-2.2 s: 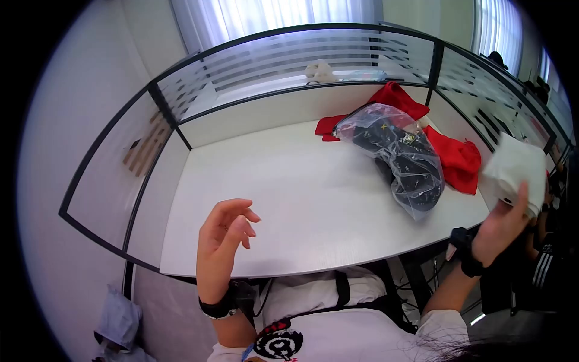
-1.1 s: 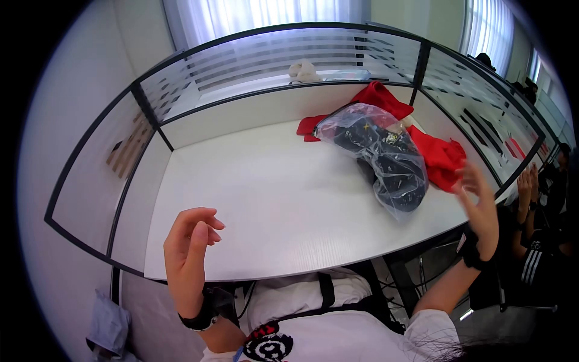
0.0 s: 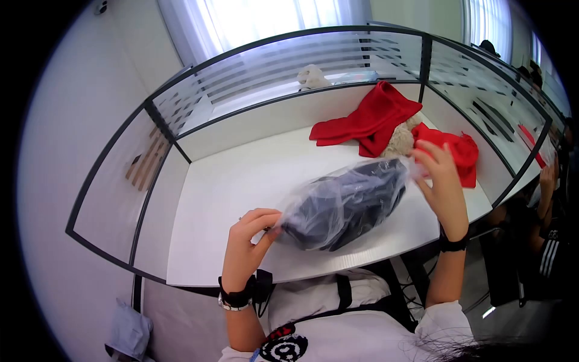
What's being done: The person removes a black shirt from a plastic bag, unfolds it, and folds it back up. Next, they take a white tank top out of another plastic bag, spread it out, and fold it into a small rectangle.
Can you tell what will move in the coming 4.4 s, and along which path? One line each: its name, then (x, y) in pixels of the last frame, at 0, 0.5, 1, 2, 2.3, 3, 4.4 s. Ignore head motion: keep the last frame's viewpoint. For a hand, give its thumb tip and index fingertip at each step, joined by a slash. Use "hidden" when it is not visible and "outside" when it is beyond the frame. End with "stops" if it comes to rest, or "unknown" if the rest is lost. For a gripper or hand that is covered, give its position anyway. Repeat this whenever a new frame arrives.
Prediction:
clear plastic zip bag: (344, 205) (354, 203) (357, 205) (360, 210) (356, 210) (334, 219) (299, 247)
black shirt with colorful print: (346, 205) (357, 197) (362, 198) (361, 204) (348, 210) (334, 214) (320, 224)
left hand: (280, 226)/(275, 204) (324, 268)/(325, 248) (334, 267)/(332, 240) (304, 264)/(310, 256) (239, 236)/(235, 227) (304, 279)/(309, 263) (320, 253)/(301, 198)
right hand: (412, 179)/(407, 158) (379, 244)/(377, 221) (362, 247)/(365, 226) (383, 253)/(382, 246) (450, 191)/(457, 189) (377, 258)/(382, 243) (350, 233)/(344, 221)

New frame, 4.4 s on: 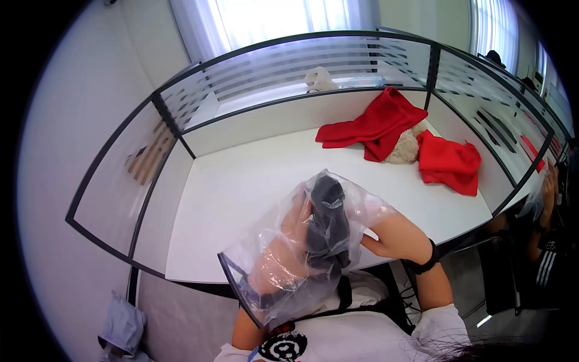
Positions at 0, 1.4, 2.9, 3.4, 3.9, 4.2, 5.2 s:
clear plastic zip bag: (306, 246) (322, 253) (554, 253) (518, 208) (526, 198) (522, 201) (518, 179)
black shirt with colorful print: (327, 224) (315, 249) (275, 221) (277, 222) (283, 225) stops
left hand: (324, 254)/(309, 198) (297, 275)/(307, 226) (268, 233)/(265, 205) (267, 235)/(269, 202) (273, 235)/(272, 207) (273, 236)/(273, 204) (273, 237)/(276, 202)
right hand: (356, 234)/(351, 222) (422, 204)/(396, 186) (548, 277)/(549, 272) (509, 210)/(515, 207) (529, 216)/(527, 209) (518, 216)/(523, 222) (515, 196)/(510, 189)

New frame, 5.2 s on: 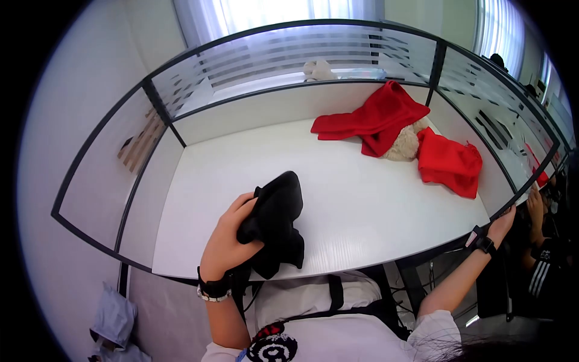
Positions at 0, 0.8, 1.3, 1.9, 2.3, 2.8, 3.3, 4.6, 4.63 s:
clear plastic zip bag: (519, 186) (520, 186) (516, 172) (516, 172) (516, 172) (516, 172) hidden hidden hidden
black shirt with colorful print: (275, 223) (307, 223) (309, 227) (308, 227) (289, 224) (306, 218) (307, 219) (288, 199) (289, 199)
left hand: (262, 236)/(266, 198) (279, 246)/(268, 196) (283, 261)/(265, 206) (258, 243)/(273, 201) (204, 212)/(204, 192) (203, 215)/(209, 202) (223, 228)/(212, 204) (223, 239)/(209, 211) (232, 242)/(219, 213)
right hand: (514, 201)/(508, 193) (517, 207)/(515, 204) (519, 178)/(515, 170) (354, 228)/(355, 189) (380, 211)/(365, 200) (401, 201)/(397, 177) (350, 244)/(350, 217) (336, 276)/(320, 238) (336, 278)/(322, 239)

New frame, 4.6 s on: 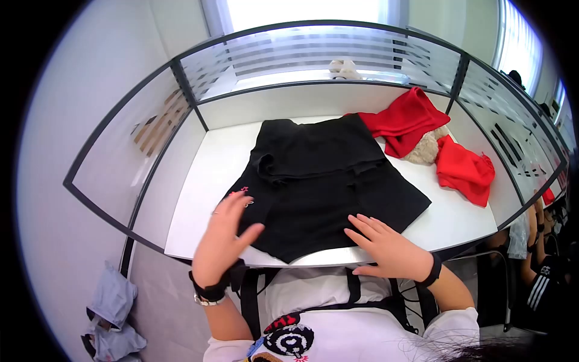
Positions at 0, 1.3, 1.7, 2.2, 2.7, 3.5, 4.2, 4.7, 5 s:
black shirt with colorful print: (321, 188) (328, 214) (325, 210) (316, 177) (319, 196) stops
left hand: (259, 226)/(249, 196) (273, 296)/(273, 267) (259, 204)/(274, 183) (248, 87)/(243, 80) (277, 274)/(275, 245) (250, 216)/(250, 211) (239, 262)/(227, 239) (218, 257)/(215, 247) (238, 253)/(241, 226)
right hand: (357, 269)/(347, 230) (393, 283)/(388, 254) (396, 190)/(379, 173) (374, 87)/(375, 74) (390, 266)/(389, 232) (410, 249)/(400, 235) (411, 246)/(416, 219) (411, 242)/(415, 223) (414, 230)/(416, 207)

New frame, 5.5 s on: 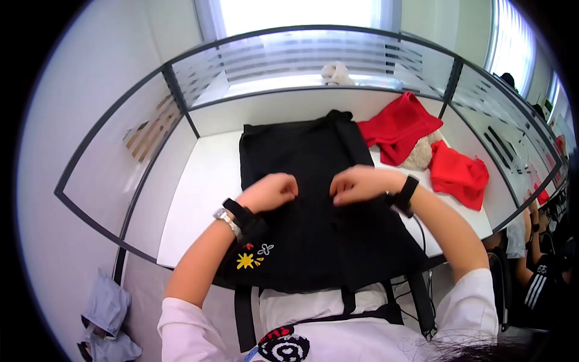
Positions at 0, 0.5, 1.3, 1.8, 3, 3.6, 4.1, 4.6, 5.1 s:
black shirt with colorful print: (313, 203) (311, 197) (310, 169) (309, 195) (311, 171) (316, 179) (320, 194) (323, 219) (320, 230)
left hand: (290, 191)/(290, 190) (253, 146)/(254, 137) (259, 118)/(259, 113) (271, 129)/(266, 126) (245, 49)/(258, 47) (263, 72)/(267, 71) (245, 129)/(258, 126) (244, 268)/(248, 243) (220, 279)/(219, 272)
right hand: (339, 196)/(337, 188) (358, 119)/(361, 110) (355, 104)/(347, 104) (336, 146)/(339, 127) (360, 57)/(356, 58) (345, 70)/(339, 69) (381, 112)/(371, 112) (392, 245)/(384, 239) (403, 269)/(403, 268)

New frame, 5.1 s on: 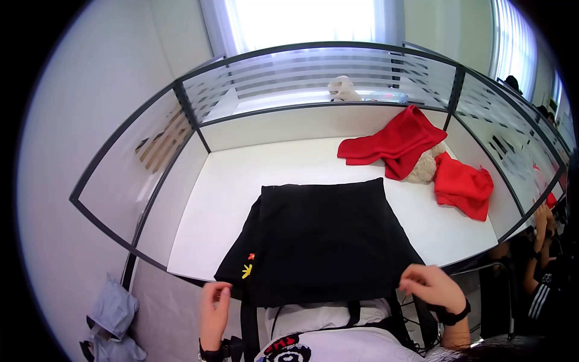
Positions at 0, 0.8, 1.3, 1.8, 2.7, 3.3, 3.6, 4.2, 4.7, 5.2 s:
black shirt with colorful print: (322, 244) (320, 246) (319, 246) (321, 247) (319, 248) (320, 244) (324, 220) stops
left hand: (228, 288)/(227, 281) (229, 287)/(231, 278) (233, 287)/(230, 278) (260, 303)/(266, 284) (250, 288)/(271, 275) (200, 176)/(220, 165) (252, 160)/(267, 166) (269, 160)/(268, 164) (289, 187)/(286, 171) (303, 203)/(289, 168)
right hand: (403, 281)/(404, 280) (378, 292)/(371, 254) (413, 258)/(424, 258) (396, 272)/(400, 263) (388, 282)/(373, 272) (437, 158)/(420, 145) (364, 146)/(355, 156) (345, 148)/(346, 154) (339, 171)/(338, 155) (327, 184)/(337, 160)

